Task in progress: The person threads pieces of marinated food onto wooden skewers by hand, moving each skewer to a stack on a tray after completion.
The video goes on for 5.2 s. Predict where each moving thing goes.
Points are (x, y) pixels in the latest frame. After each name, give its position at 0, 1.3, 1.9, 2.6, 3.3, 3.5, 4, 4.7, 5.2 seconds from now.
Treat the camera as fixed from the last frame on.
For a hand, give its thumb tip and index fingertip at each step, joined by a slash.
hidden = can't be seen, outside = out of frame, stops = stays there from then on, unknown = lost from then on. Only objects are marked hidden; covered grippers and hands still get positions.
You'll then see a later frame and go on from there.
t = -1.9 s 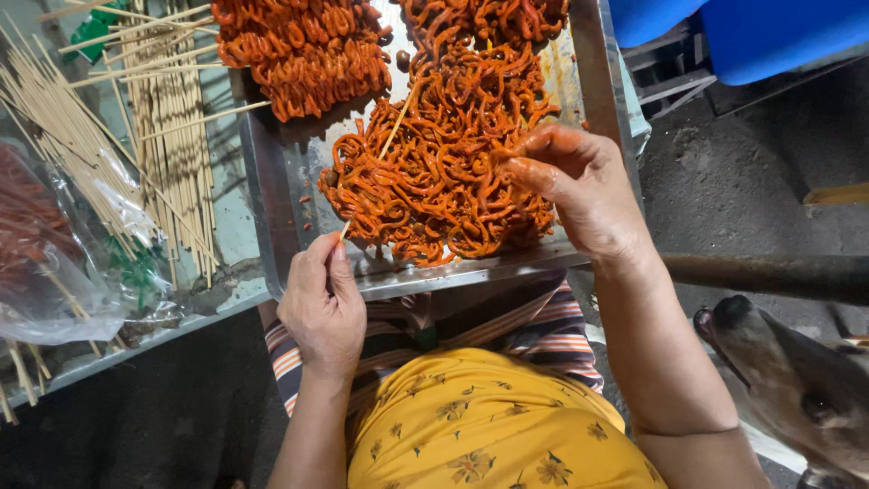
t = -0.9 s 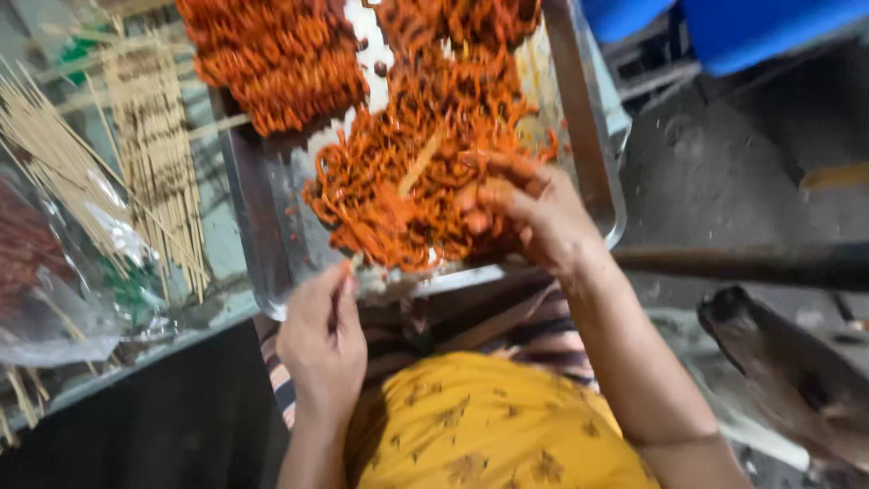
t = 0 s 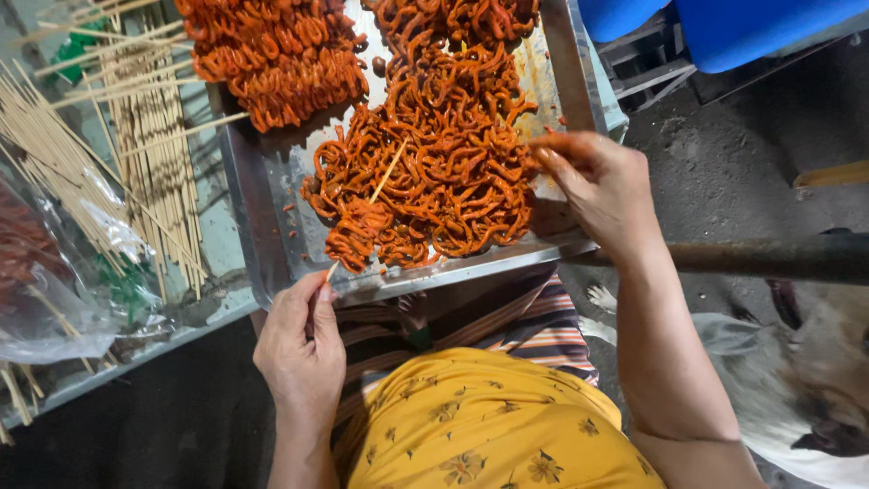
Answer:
wooden skewer with marinated intestines: (368, 208) (381, 221) (392, 214) (435, 210) (425, 221) (419, 224) (424, 229) (421, 237) (414, 236)
orange marinated intestine strand: (538, 152) (532, 174) (548, 145) (488, 162) (481, 170) (477, 175) (471, 175) (462, 183) (457, 188)
left hand: (324, 288)/(319, 273) (334, 301)/(331, 287) (339, 294)/(334, 283) (374, 293)/(373, 268) (348, 313)/(355, 281) (346, 318)/(349, 287) (355, 324)/(361, 291) (361, 325)/(358, 301) (355, 324)/(352, 299)
right hand: (541, 153)/(537, 141) (536, 180)/(530, 164) (563, 163)/(560, 135) (510, 148)/(499, 135) (505, 156)/(491, 147) (494, 171)/(485, 158) (482, 185)/(472, 156) (494, 159)/(483, 149) (483, 180)/(472, 164)

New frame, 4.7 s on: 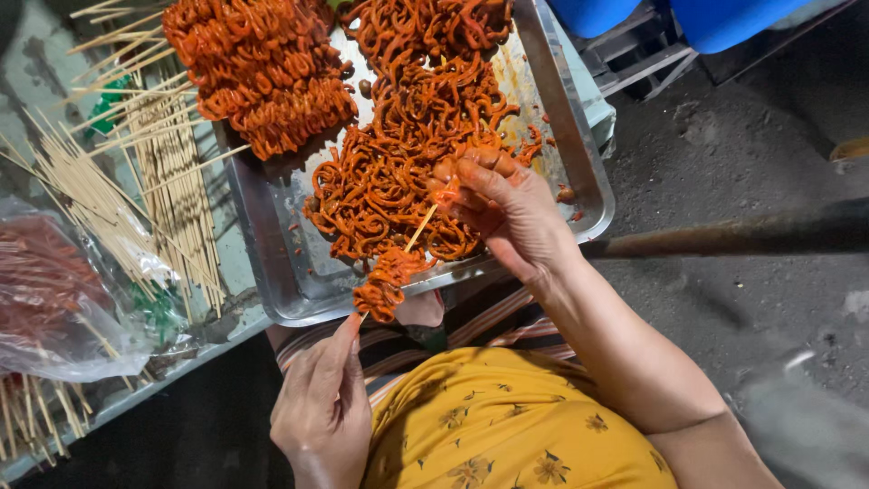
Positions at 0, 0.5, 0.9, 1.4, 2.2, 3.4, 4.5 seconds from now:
orange marinated intestine strand: (447, 193) (443, 199) (441, 200) (442, 200) (440, 218) (429, 209) (429, 209)
left hand: (355, 341)/(348, 318) (350, 340)/(343, 317) (345, 345)/(340, 316) (337, 337)/(333, 311) (339, 341)/(334, 315) (341, 353)/(339, 322) (342, 343)/(336, 320)
right hand: (474, 167)/(465, 158) (467, 189)/(456, 173) (470, 196)/(460, 178) (464, 193)/(458, 182) (450, 204)/(436, 189) (464, 206)/(459, 186) (460, 207)/(451, 184)

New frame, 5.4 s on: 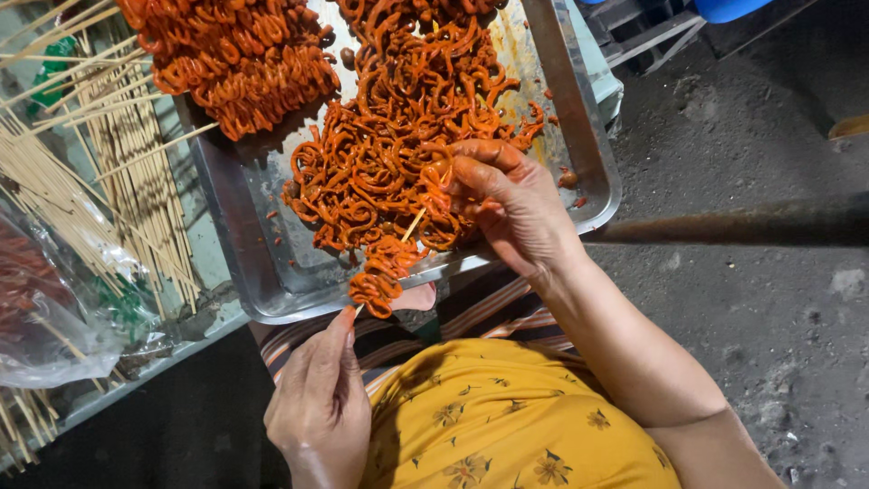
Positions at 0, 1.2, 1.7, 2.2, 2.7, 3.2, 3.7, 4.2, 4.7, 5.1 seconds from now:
wooden skewer with marinated intestines: (403, 240) (386, 246) (393, 242) (399, 239) (433, 218) (409, 216) (430, 213) stops
orange marinated intestine strand: (436, 192) (429, 194) (400, 189) (430, 195) (431, 222) (409, 219) (430, 213) (425, 209) (419, 209) (423, 216)
left hand: (349, 335)/(343, 314) (355, 321)/(363, 297) unknown
right hand: (468, 167)/(459, 153) (456, 186)/(451, 172) (441, 191)/(427, 181) (459, 181)/(433, 173) (454, 202)/(430, 195) (504, 182)/(488, 157) (416, 251)/(406, 201) (408, 250)/(399, 213) (433, 209)/(422, 173) (447, 196)/(434, 187)

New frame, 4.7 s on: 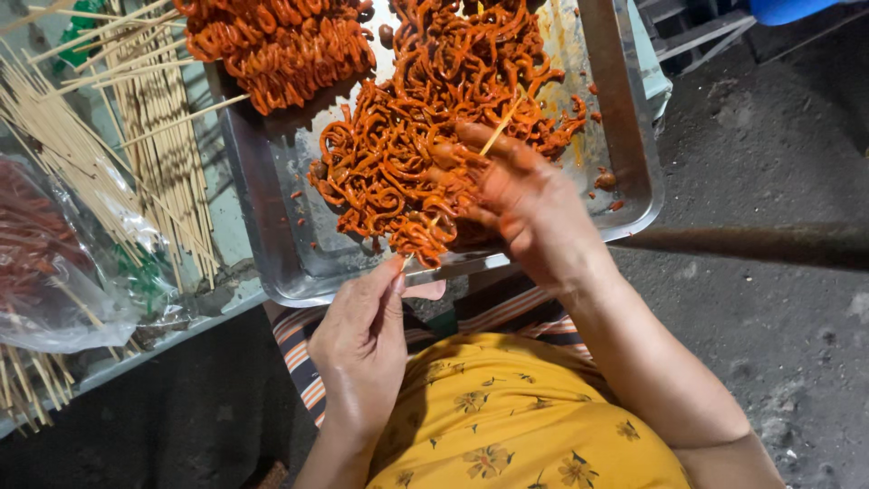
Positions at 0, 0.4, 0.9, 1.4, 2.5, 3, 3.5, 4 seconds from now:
wooden skewer with marinated intestines: (464, 181) (466, 186) (465, 181) (470, 184) (394, 157) (410, 143) (410, 151) (421, 170)
orange marinated intestine strand: (459, 183) (461, 192) (450, 199) (456, 203) (389, 170) (406, 151) (407, 156) (419, 174)
left hand: (401, 282)/(394, 262) (401, 285)/(396, 263) (400, 283)/(393, 265) (404, 283)/(399, 264) (342, 247)/(334, 232) (356, 229)/(353, 211) (363, 231)/(358, 216) (371, 247)/(366, 233)
right hand: (476, 184)/(464, 147) (486, 173)/(472, 163) (468, 213)/(448, 176) (457, 209)/(449, 178) (544, 180)/(552, 164) (504, 197)/(502, 164) (505, 211)/(506, 190) (514, 204)/(506, 171)

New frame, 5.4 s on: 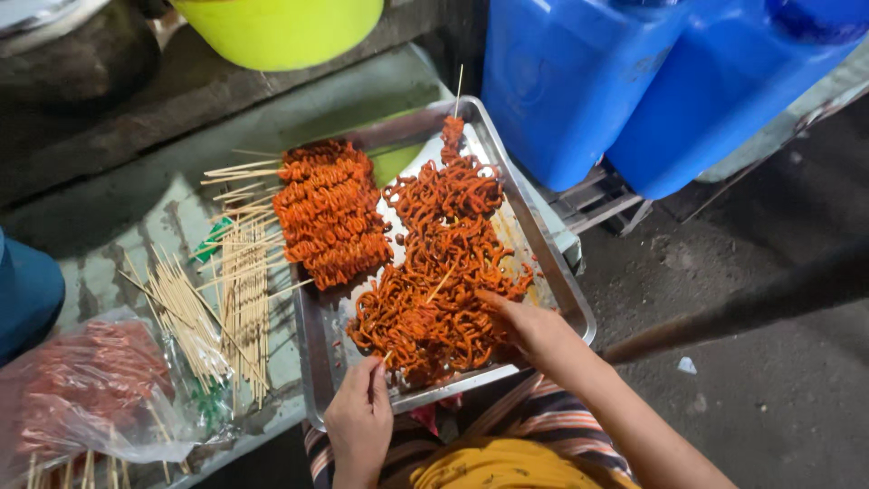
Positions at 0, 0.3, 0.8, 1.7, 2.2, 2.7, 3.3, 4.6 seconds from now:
wooden skewer with marinated intestines: (420, 311) (417, 314) (419, 313) (443, 312) (438, 312) (437, 318) (434, 316) (423, 311)
orange marinated intestine strand: (417, 315) (414, 318) (417, 317) (437, 321) (431, 322) (431, 327) (428, 325) (418, 318)
orange marinated intestine strand: hidden (509, 315) (511, 305) (487, 278) (482, 274) (479, 275) (475, 279) (460, 286)
left hand: (380, 368)/(376, 360) (377, 370)/(374, 360) (377, 371)/(373, 362) (393, 376)/(388, 361) (387, 376)/(383, 361) (384, 388)/(383, 364) (384, 385)/(381, 365) (377, 379)/(370, 366)
right hand: (494, 330)/(482, 295) (511, 332)/(505, 317) (512, 322)/(504, 302) (494, 259)/(490, 260) (489, 260)/(484, 261) (483, 272)/(480, 264) (480, 272)/(476, 269) (468, 302)/(462, 285)

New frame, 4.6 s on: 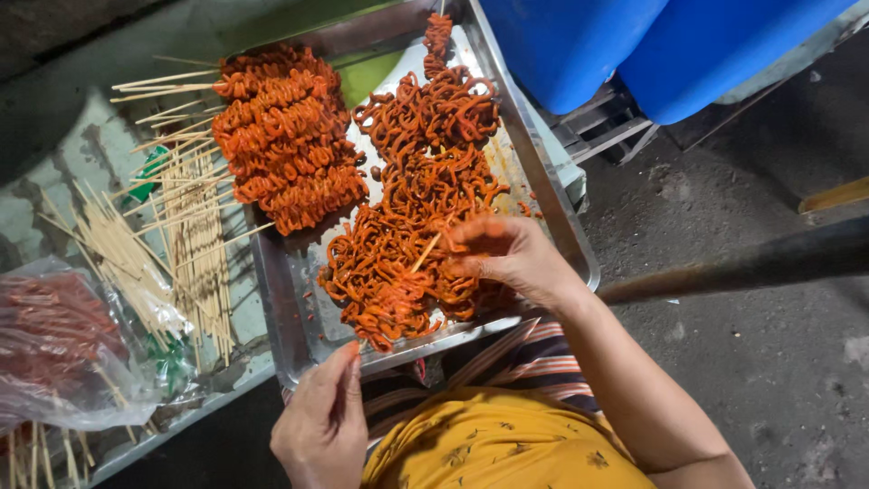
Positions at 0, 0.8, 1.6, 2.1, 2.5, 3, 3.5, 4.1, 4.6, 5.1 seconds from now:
wooden skewer with marinated intestines: (409, 277) (421, 285) (408, 283) (411, 285) (415, 290) (418, 291) (422, 294) (416, 285) (417, 291) (406, 286)
orange marinated intestine strand: (403, 287) (413, 295) (399, 296) (404, 295) (408, 301) (409, 300) (416, 303) (411, 295) (411, 300) (401, 296)
right hand: (463, 264)/(455, 241) (486, 225)/(485, 217) (474, 233)/(468, 221) (476, 222)/(467, 217) (479, 231)/(471, 227) (477, 240)/(472, 234) (480, 240)/(477, 232) (480, 225)/(472, 213) (466, 223)/(462, 215) (468, 233)/(463, 221)

